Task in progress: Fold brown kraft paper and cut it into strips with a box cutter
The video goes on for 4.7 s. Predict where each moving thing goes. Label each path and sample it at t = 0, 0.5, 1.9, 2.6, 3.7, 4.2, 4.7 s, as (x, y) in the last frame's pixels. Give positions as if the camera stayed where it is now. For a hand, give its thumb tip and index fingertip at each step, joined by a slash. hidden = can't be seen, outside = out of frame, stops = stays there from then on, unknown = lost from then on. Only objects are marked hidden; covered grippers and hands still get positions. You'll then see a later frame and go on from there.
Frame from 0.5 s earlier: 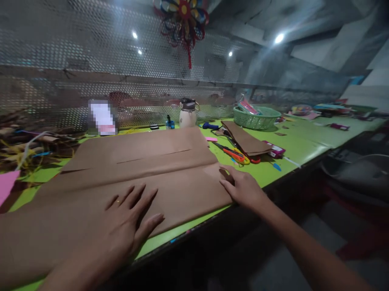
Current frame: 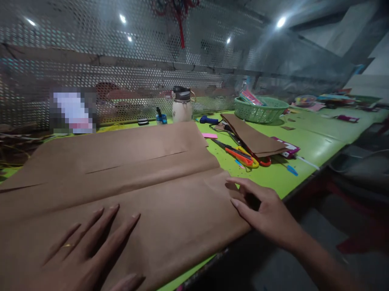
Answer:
large brown kraft paper sheet: (122, 190) (115, 196) (101, 209) (106, 218) (84, 216) (84, 217) (102, 202)
right hand: (236, 197)/(227, 182) (236, 203)/(228, 186) (212, 231)/(194, 224) (208, 250)/(188, 228) (207, 243)/(192, 224) outside/(151, 260) (167, 275)/(160, 237)

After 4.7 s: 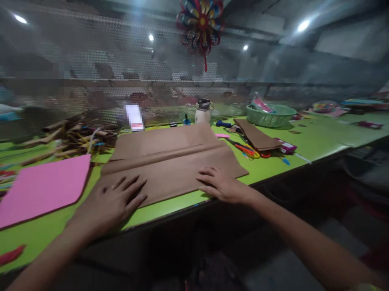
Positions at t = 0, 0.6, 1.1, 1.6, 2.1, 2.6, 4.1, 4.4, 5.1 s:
large brown kraft paper sheet: (169, 160) (169, 163) (166, 162) (170, 163) (174, 166) (172, 168) (166, 166) stops
orange and black box cutter: (243, 149) (243, 149) (243, 149) (243, 149) (243, 149) (243, 149) (243, 149) (243, 149) (246, 141)
left hand: (138, 198)/(145, 189) (172, 196)/(175, 184) (172, 194)/(175, 183) (167, 197)/(170, 179) (125, 211)/(130, 195) (68, 231)/(68, 202) unknown
right hand: (201, 190)/(195, 181) (176, 216)/(172, 198) (218, 207)/(212, 191) (249, 196)/(243, 181) (249, 201)/(244, 183) (250, 203)/(244, 183) (241, 194)/(239, 180) (248, 159)/(244, 162) (242, 140)/(241, 138)

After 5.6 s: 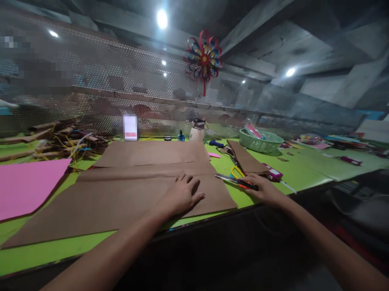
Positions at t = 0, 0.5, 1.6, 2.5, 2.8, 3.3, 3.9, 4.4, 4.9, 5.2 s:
orange and black box cutter: (242, 184) (241, 185) (240, 183) (258, 209) (262, 211) (257, 210) (256, 214) (251, 216) (239, 219) (235, 220)
left hand: (204, 194)/(200, 182) (203, 194)/(197, 186) (202, 190)/(193, 187) (215, 211)/(213, 198) (213, 209)/(213, 198) (211, 207)/(214, 198) (208, 206)/(212, 198) (209, 206)/(213, 199) (208, 202)/(212, 197) (208, 203)/(212, 199)
right hand: (244, 188)/(237, 181) (243, 189)/(235, 182) (242, 189)/(233, 182) (265, 216)/(251, 205) (271, 221)/(256, 208) (264, 219)/(249, 206) (262, 224)/(247, 209) (256, 226)/(242, 212) (242, 230)/(229, 215) (239, 231)/(225, 215)

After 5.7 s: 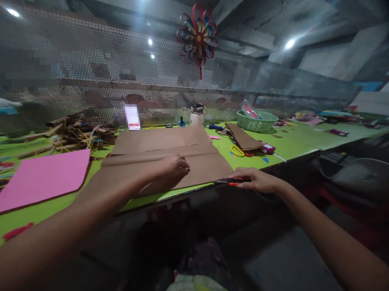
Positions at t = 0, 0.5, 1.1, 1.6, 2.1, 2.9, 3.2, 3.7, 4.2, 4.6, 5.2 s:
orange and black box cutter: (233, 181) (236, 181) (235, 186) (218, 188) (205, 193) (214, 192) (211, 192) (204, 195) (200, 197) (196, 199) (195, 200)
left hand: (190, 171)/(190, 174) (189, 178)/(192, 173) (189, 178)/(192, 173) (189, 178)/(192, 173) (189, 179)/(192, 174) (160, 185)/(165, 184) stops
right hand: (237, 187)/(227, 180) (241, 188)/(230, 179) (239, 192)/(229, 183) (221, 194)/(212, 185) (207, 198)/(198, 190) (215, 201)/(207, 189) (212, 199)/(204, 188) (205, 201)/(197, 191) (202, 205)/(193, 195) (196, 205)/(188, 196) (196, 207)/(188, 197)

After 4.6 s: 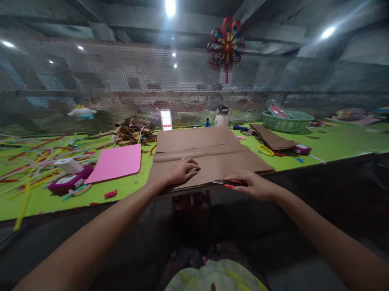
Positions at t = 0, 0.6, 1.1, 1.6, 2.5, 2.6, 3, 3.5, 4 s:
orange and black box cutter: (230, 184) (230, 185) (234, 185) (232, 186) (228, 187) (225, 187) (215, 190) (201, 194) (197, 197)
left hand: (198, 172)/(201, 171) (198, 172)/(201, 170) (197, 170)/(198, 172) (183, 174)/(186, 172) (184, 174)/(186, 172) (184, 174)/(186, 172) (183, 175)/(186, 173) (184, 177)/(186, 175) (172, 178)/(175, 178)
right hand: (232, 188)/(222, 181) (231, 190)/(222, 182) (237, 189)/(228, 181) (235, 191)/(225, 183) (230, 191)/(221, 184) (227, 192)/(218, 185) (215, 195)/(206, 189) (202, 200)/(193, 194) (198, 202)/(189, 197)

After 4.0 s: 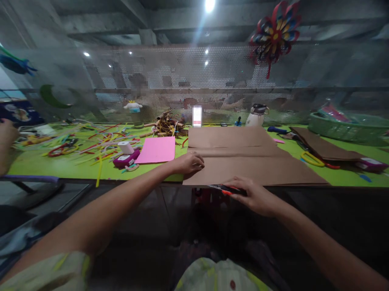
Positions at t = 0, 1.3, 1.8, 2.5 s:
orange and black box cutter: (229, 190) (207, 191) stops
right hand: (230, 195)/(220, 189) (212, 197)/(202, 192) (209, 197)/(200, 193) (210, 201)/(201, 194)

